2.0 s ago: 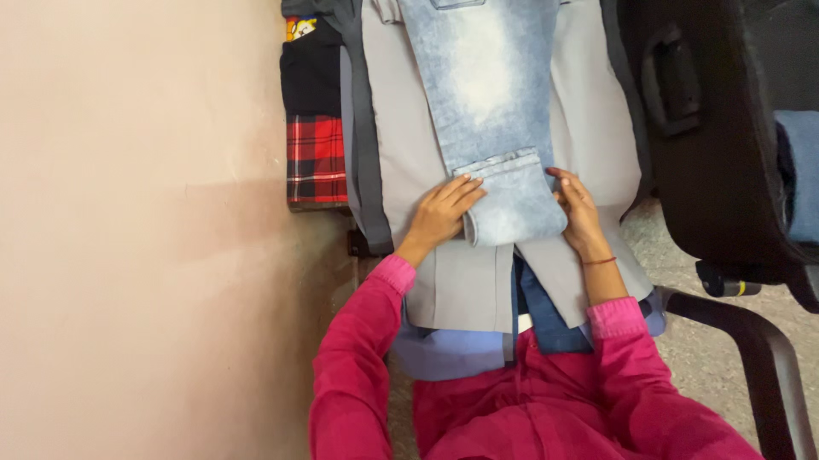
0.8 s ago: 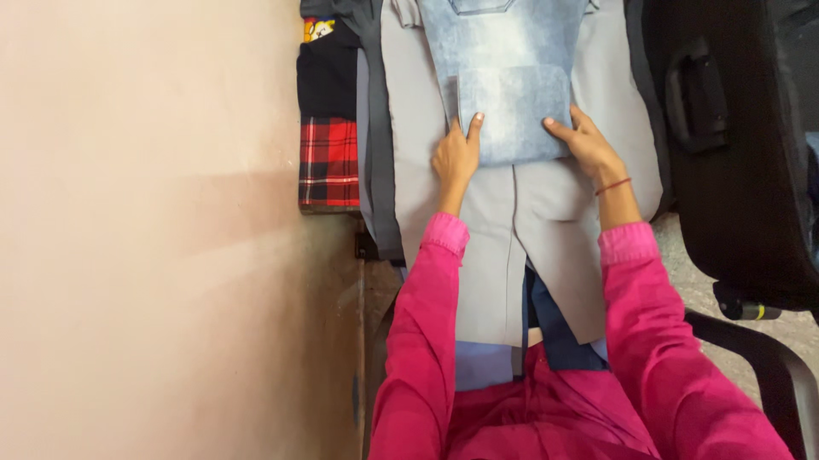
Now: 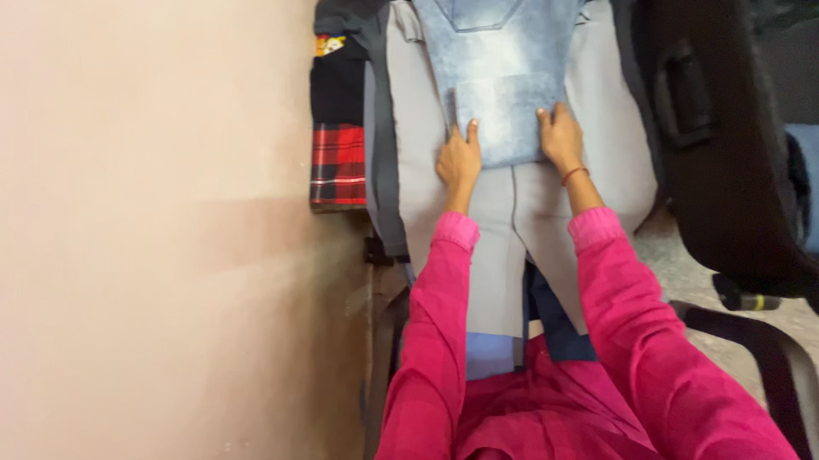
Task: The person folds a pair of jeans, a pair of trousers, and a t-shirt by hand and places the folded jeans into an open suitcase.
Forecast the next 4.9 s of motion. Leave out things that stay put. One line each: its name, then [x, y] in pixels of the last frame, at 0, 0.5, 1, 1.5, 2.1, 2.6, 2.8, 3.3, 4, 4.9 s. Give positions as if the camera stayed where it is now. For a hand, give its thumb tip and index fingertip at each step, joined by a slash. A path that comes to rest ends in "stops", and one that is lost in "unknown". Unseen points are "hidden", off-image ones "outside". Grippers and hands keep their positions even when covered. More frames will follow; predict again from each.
light blue faded jeans: [504, 77] [496, 91] [496, 94] [497, 96] [500, 98] [500, 101] [499, 103] [501, 135] [520, 208] [501, 182]
left hand: [474, 122]/[457, 127] [474, 177]/[453, 172] [475, 185]/[453, 179] [471, 193]/[451, 185] [472, 186]/[452, 183] [472, 180]/[451, 178] [471, 183]/[450, 182] [483, 243]/[465, 239] [519, 278]/[534, 247] [455, 230]/[454, 224]
right hand: [541, 110]/[553, 117] [537, 163]/[549, 169] [540, 171]/[555, 162] [541, 171]/[560, 151] [541, 185]/[566, 163] [499, 221]/[492, 187] [499, 224]/[490, 189] [522, 281]/[501, 246] [528, 374]/[522, 334] [471, 219]/[482, 196]

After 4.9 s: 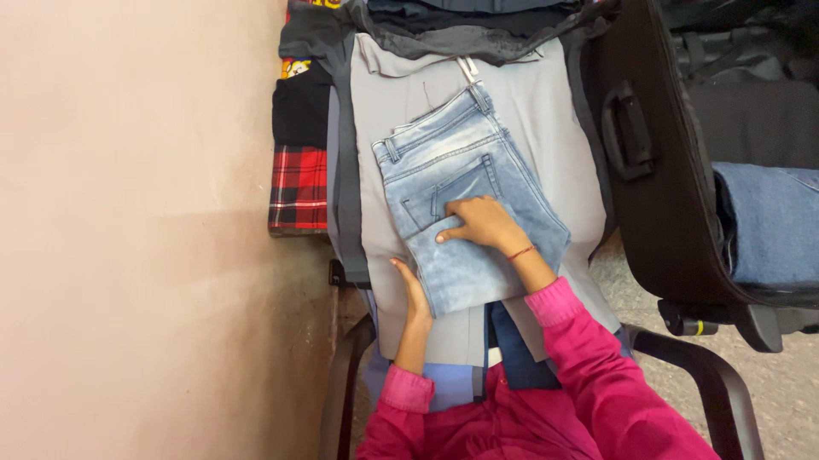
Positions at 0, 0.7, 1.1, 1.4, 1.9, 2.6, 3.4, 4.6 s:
light blue faded jeans: [468, 207] [472, 204] [472, 205] [470, 200] [469, 199] [469, 201] [475, 208] [484, 215]
left hand: [423, 254]/[422, 247] [458, 264]/[443, 262] [451, 267]/[434, 265] [443, 272]/[429, 267] [434, 267]/[418, 261] [437, 267]/[417, 247] [439, 271]/[416, 250] [432, 239]/[395, 229]
right hand: [438, 243]/[450, 220] [470, 211]/[491, 201] [601, 144]/[534, 123] [519, 174]/[508, 153] [540, 192]/[529, 156] [517, 233]/[534, 216] [474, 313]/[476, 273] [448, 182]/[460, 170]

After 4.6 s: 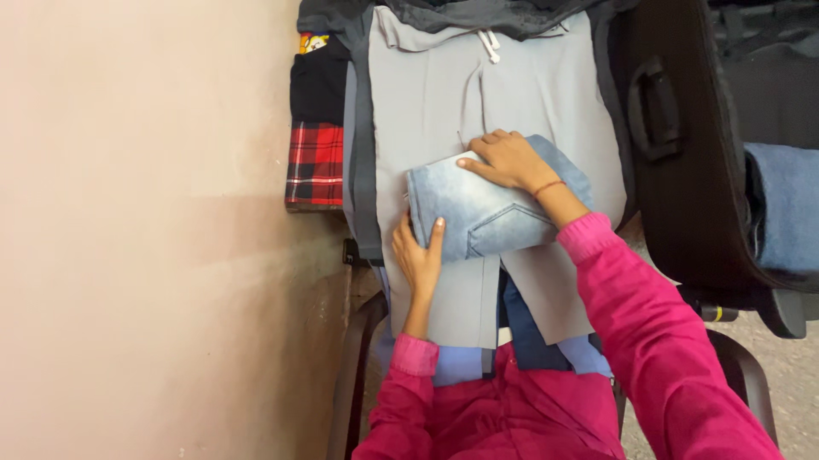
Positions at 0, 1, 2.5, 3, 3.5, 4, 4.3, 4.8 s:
light blue faded jeans: [496, 201] [509, 269] [500, 261] [499, 263] [520, 294] [519, 276] [552, 266] outside
left hand: [443, 224]/[406, 213] [446, 266]/[422, 251] [492, 242]/[489, 219] [501, 241]/[493, 216] [453, 212]/[463, 209] [445, 212]/[457, 210] [436, 207]/[448, 205] [568, 154]/[564, 151]
right hand: [461, 167]/[473, 155] [491, 272]/[493, 224] [555, 252]/[592, 222] [529, 246]/[563, 228] [551, 314]/[585, 283] [562, 281]/[583, 258] [591, 288]/[622, 264] outside

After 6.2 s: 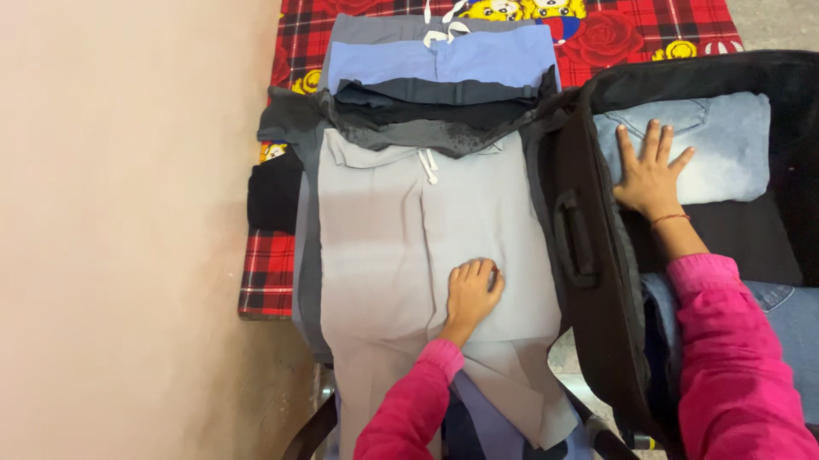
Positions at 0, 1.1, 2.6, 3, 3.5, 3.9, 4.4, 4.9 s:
light blue faded jeans: [686, 148] [727, 137] stops
light grey drawstring trousers: [433, 281] [433, 281] [449, 270] [443, 294] [403, 350] [394, 358] [390, 355] [409, 303]
left hand: [500, 274]/[494, 271] [482, 338]/[491, 300] [389, 360]/[381, 333] [376, 428]/[345, 372] outside outside/[396, 446] [387, 455]/[389, 447] outside
right hand: [613, 182]/[624, 127] [502, 287]/[501, 259] [565, 369]/[584, 359] [571, 385]/[591, 385] outside outside outside [494, 219]/[497, 216]

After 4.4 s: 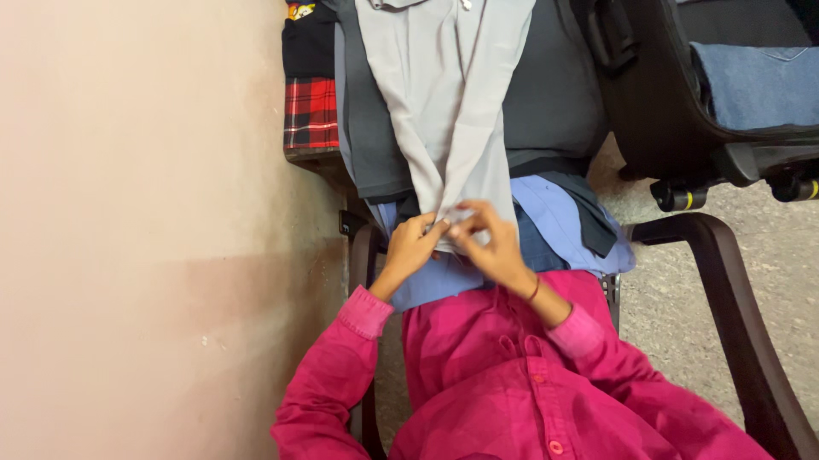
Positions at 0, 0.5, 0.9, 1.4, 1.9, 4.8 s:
light grey drawstring trousers: [450, 102] [450, 109] [463, 137] [464, 136] [461, 124] [473, 62]
left hand: [448, 219]/[446, 229] [464, 251]/[456, 262] [470, 316]/[453, 316] [456, 324]/[444, 318] [455, 328]/[443, 327] [453, 196]/[441, 214]
right hand: [459, 224]/[462, 203] [513, 51]/[512, 60] [529, 38]/[549, 35] [436, 52]/[447, 53] [466, 10]/outside unknown

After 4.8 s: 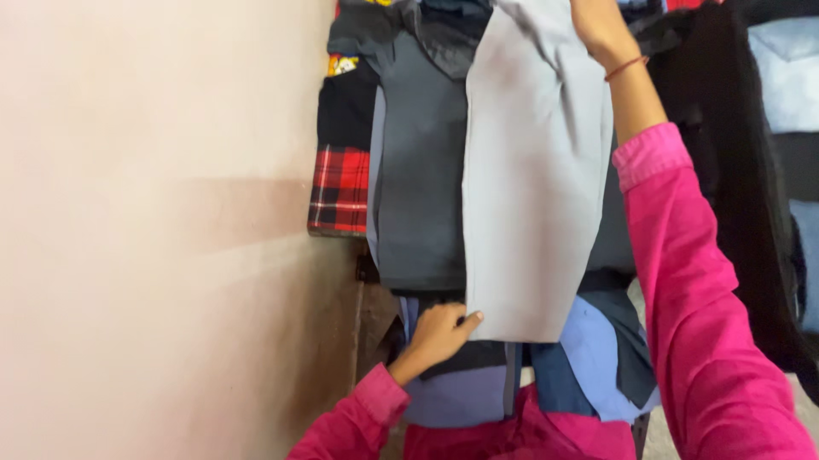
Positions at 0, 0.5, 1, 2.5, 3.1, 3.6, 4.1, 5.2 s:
light grey drawstring trousers: [532, 166] [530, 174] [533, 176] [540, 273] [533, 291] [534, 285] [539, 270] [542, 279]
left hand: [483, 315]/[466, 325] [481, 309]/[466, 313] [484, 308]/[487, 282] [456, 396]/[472, 384] [455, 377]/[469, 376] [461, 373]/[466, 367] [460, 326]/[460, 315] [462, 373]/[468, 361]

